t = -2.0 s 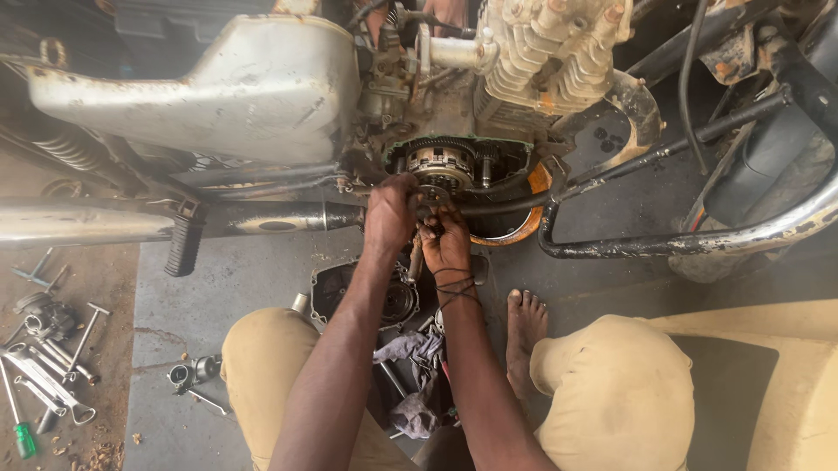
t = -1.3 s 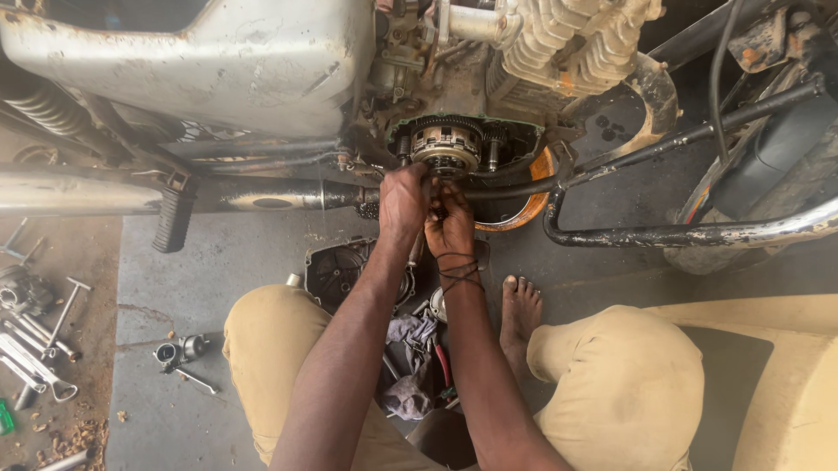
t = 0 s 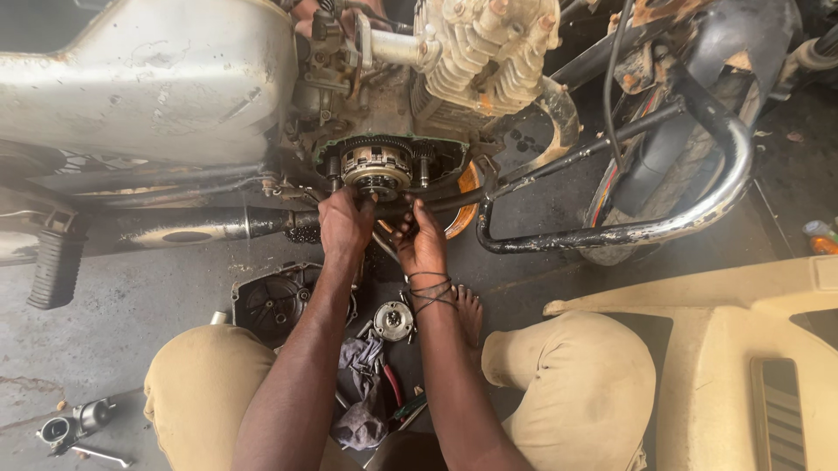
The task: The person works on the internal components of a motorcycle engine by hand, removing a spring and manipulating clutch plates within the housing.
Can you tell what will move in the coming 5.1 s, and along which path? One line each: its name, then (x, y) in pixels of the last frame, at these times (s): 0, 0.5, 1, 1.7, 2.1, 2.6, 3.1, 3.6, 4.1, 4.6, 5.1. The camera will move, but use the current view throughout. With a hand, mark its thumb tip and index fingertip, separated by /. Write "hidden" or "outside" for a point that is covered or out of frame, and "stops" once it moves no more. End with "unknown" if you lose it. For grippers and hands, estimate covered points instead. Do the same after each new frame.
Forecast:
left hand: (372, 199)/(361, 195) (365, 194)/(360, 191) (360, 200)/(355, 198) (360, 200)/(352, 200) (362, 198)/(355, 205) (371, 199)/(360, 211) (379, 217)/(362, 212) (384, 219)/(371, 197) (378, 211)/(370, 201) (356, 205)/(351, 202) (361, 200)/(354, 195)
right hand: (420, 201)/(411, 198) (409, 192)/(413, 189) (396, 192)/(405, 182) (388, 192)/(395, 190) (385, 199)/(396, 188) (381, 197)/(400, 188) (387, 192)/(405, 192) (395, 189)/(407, 192) (394, 187)/(402, 188) stops

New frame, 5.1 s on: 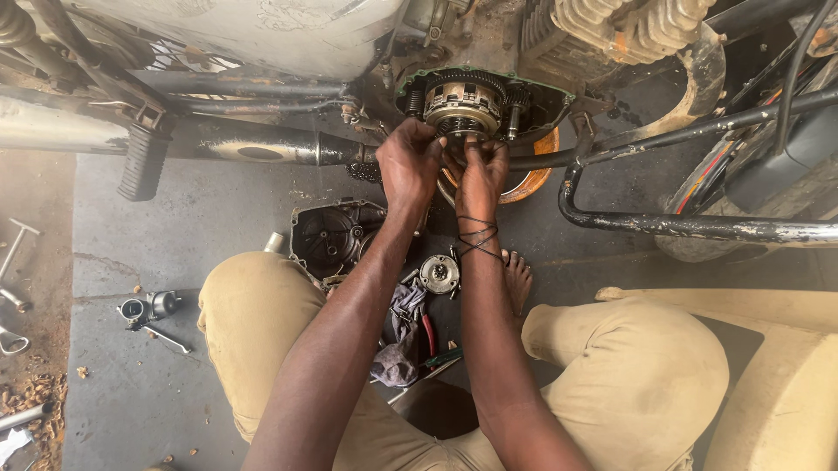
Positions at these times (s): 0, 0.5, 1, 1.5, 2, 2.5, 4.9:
stained lavender rag: (402, 330) (402, 330) (402, 330) (402, 330) (402, 330) (402, 330) (388, 309)
left hand: (440, 143)/(433, 135) (440, 136)/(433, 135) (443, 130)/(433, 130) (437, 138)/(437, 125) (438, 130)/(438, 130) (445, 146)/(439, 129) (424, 204)/(419, 202)
right hand: (473, 137)/(479, 141) (471, 137)/(477, 142) (474, 138)/(489, 142) (474, 138)/(489, 140) (470, 141)/(485, 142) (466, 142)/(476, 142) (392, 327)/(401, 320)

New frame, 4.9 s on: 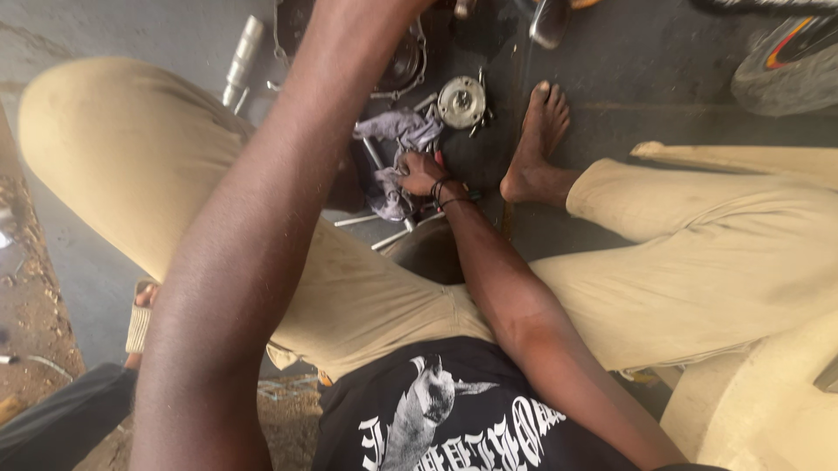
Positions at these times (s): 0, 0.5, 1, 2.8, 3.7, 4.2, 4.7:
stained lavender rag: (393, 157) (406, 155) (404, 171) (401, 158) (394, 162) (396, 159) (403, 170)
right hand: (396, 179)/(407, 172) (427, 136)/(432, 133) (421, 140)/(420, 129) (419, 137)/(423, 135) (400, 146)/(405, 137) (399, 123)/(395, 129) (447, 69)/(462, 63)

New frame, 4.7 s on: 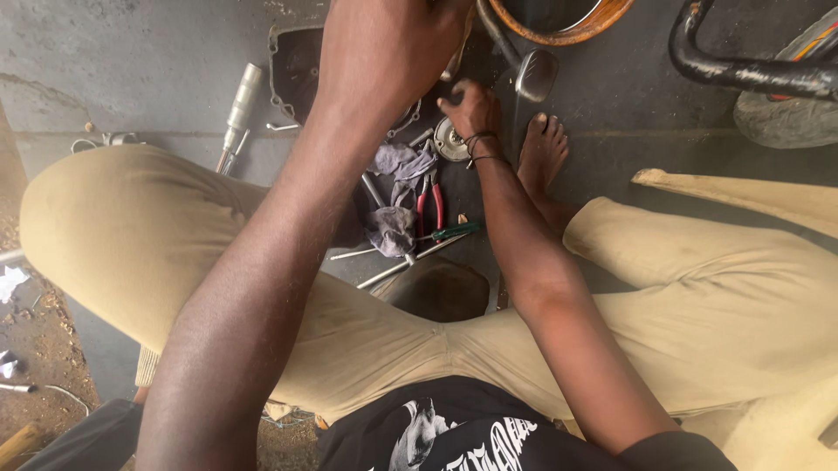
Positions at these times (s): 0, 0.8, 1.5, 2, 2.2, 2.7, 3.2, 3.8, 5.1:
right hand: (439, 100)/(455, 94) (431, 116)/(447, 94) (425, 108)/(444, 104) (412, 102)/(413, 110) (408, 103)/(410, 113) (414, 96)/(410, 100) (404, 87)/(407, 86) (469, 29)/(453, 67) outside

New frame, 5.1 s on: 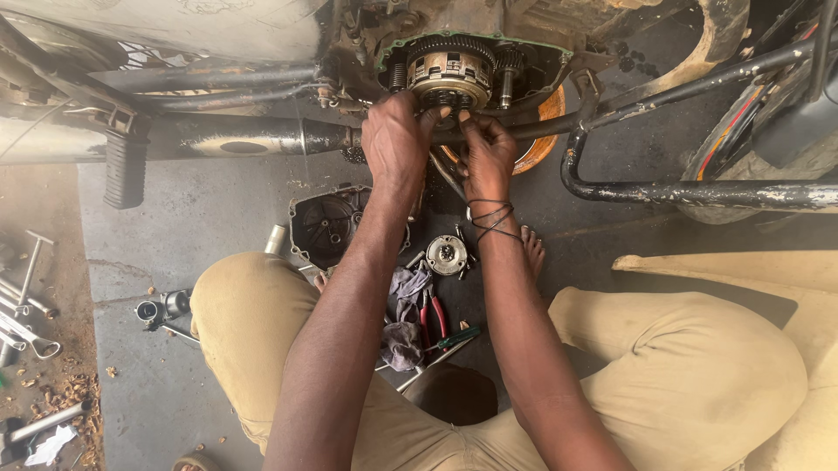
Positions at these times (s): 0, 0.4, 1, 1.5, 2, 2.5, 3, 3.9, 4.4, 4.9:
small dark coil spring: hidden hidden hidden hidden hidden hidden (465, 119) (457, 102) (457, 102) hidden
left hand: (444, 113)/(418, 108) (443, 112)/(415, 103) (441, 110)/(435, 112) (452, 102)/(448, 120) (446, 104)/(452, 111) (442, 98)/(447, 103) (444, 102)/(445, 111) (442, 100)/(443, 110) (443, 98)/(443, 108) (442, 99)/(435, 103)
right hand: (465, 115)/(468, 122) (467, 114)/(467, 122) (466, 112)/(463, 120) (466, 114)/(464, 122) (477, 121)/(479, 124) (473, 138)/(476, 124) (466, 127)/(472, 119) (455, 113)/(462, 115) (452, 115)/(464, 106) (451, 110)/(461, 104)

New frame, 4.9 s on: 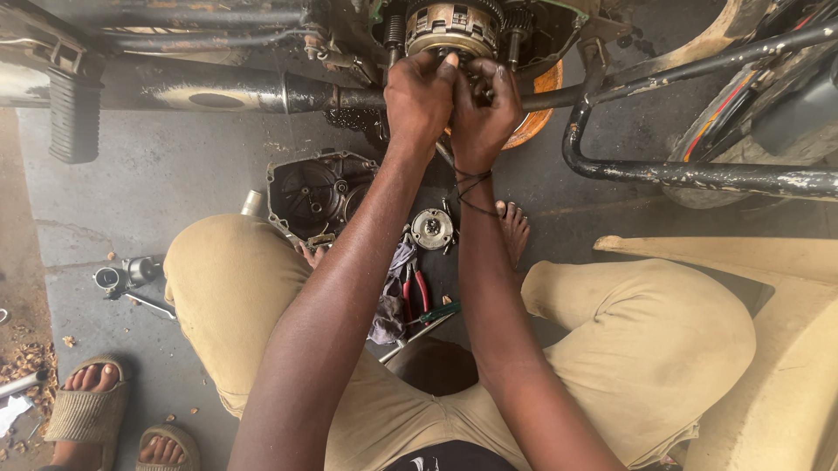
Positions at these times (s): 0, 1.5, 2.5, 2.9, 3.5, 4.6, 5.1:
left hand: (451, 58)/(442, 63) (455, 65)/(420, 75) (455, 70)/(416, 65) (448, 88)/(414, 65) (430, 97)/(407, 65) (407, 80)/(409, 68) (422, 74)/(420, 55)
right hand: (459, 71)/(471, 64) (465, 67)/(459, 93) (465, 64)/(460, 89) (465, 67)/(464, 90) (467, 67)/(472, 95) stops

